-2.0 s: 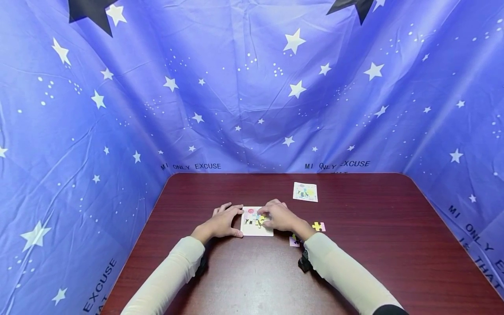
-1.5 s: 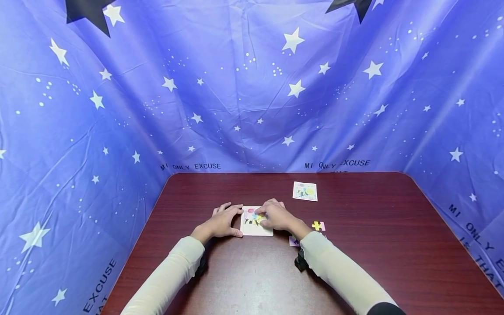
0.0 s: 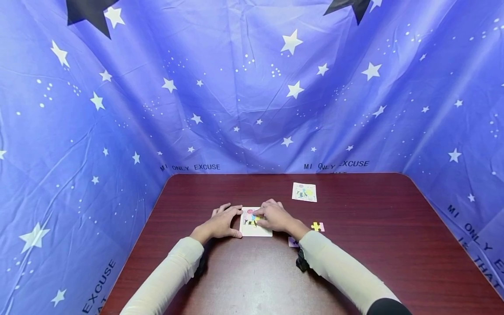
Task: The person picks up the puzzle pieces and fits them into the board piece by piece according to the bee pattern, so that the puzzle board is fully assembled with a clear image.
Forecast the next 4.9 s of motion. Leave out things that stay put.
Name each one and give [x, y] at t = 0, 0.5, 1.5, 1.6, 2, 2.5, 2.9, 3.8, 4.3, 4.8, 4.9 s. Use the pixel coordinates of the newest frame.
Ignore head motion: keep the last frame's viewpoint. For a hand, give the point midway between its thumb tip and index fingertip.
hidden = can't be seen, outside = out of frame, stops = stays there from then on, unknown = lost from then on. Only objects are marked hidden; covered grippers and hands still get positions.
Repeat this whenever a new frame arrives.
yellow and pink puzzle piece: [317, 227] [317, 227] [317, 227] [317, 227] [317, 227] [317, 227] [317, 227] [315, 224] [300, 219] [279, 219] [277, 219]
right hand: [257, 221] [257, 220] [276, 215] [280, 215] [297, 218] [320, 223] [322, 226] [319, 225] [305, 219] [284, 219] [281, 220]

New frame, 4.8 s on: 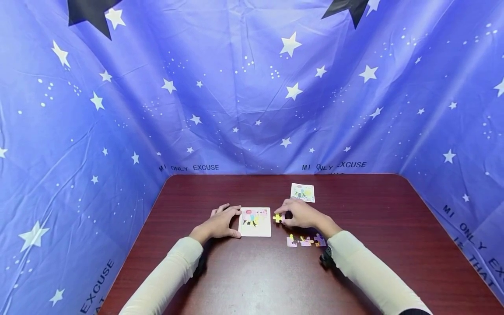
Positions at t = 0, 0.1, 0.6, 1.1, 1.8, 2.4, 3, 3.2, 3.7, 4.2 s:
yellow and pink puzzle piece: [278, 219] [276, 219] [265, 219] stops
right hand: [283, 219] [279, 219] [269, 221] [266, 222] [266, 223] [266, 222] [266, 223] [266, 222] [270, 221] [284, 227]

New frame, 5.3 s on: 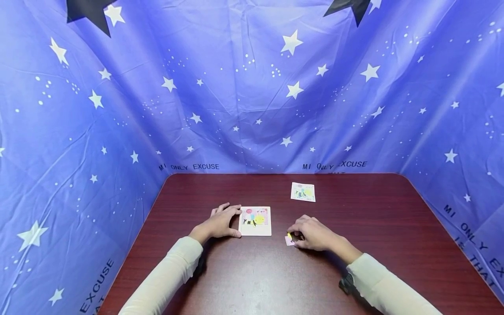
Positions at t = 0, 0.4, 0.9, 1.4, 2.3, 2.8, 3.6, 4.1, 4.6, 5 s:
pink corner puzzle piece with yellow tab: [290, 240] [290, 240] [289, 239] [283, 234] [261, 229] [249, 228] stops
right hand: [295, 241] [295, 241] [294, 239] [288, 234] [264, 229] [253, 228] stops

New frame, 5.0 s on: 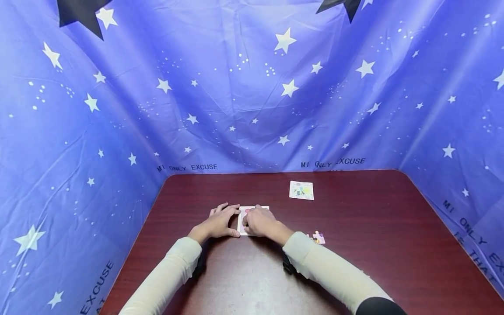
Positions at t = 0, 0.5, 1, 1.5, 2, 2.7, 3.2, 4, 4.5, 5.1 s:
pink edge puzzle piece: hidden hidden hidden [305, 241] [305, 241] [303, 240] [303, 239] [299, 236] [290, 233] [278, 230]
right hand: [250, 231] [248, 230] [254, 234] [272, 229] [293, 231] [305, 239] [306, 239] [303, 236] [293, 234] [280, 230]

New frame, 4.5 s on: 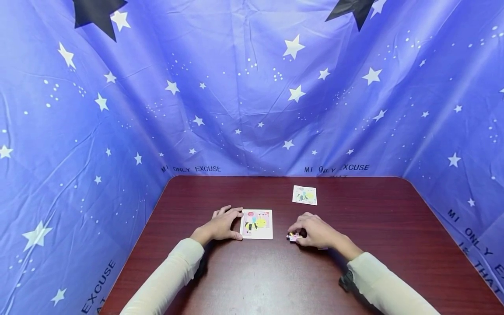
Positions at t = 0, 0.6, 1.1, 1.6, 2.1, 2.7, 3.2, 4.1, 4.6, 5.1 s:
pink edge puzzle piece: [293, 237] [281, 233] [267, 231] [258, 231] stops
right hand: [296, 238] [284, 234] [271, 233] [261, 232] [258, 232] [256, 233] [257, 234] [258, 232] [271, 227] [288, 228]

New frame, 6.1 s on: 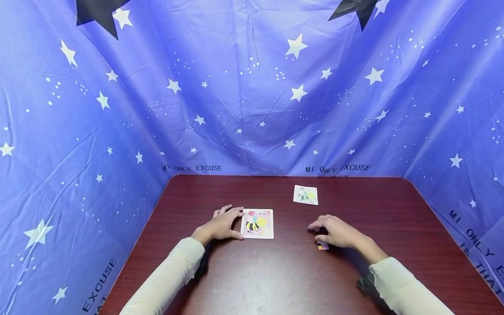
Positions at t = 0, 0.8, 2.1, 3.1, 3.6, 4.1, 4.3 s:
pink and orange corner puzzle piece: [323, 245] [322, 244] [313, 235] [289, 230] [277, 230] [269, 230] [267, 231]
right hand: [316, 234] [325, 243] [315, 235] [292, 231] [279, 230] [271, 233] [269, 233]

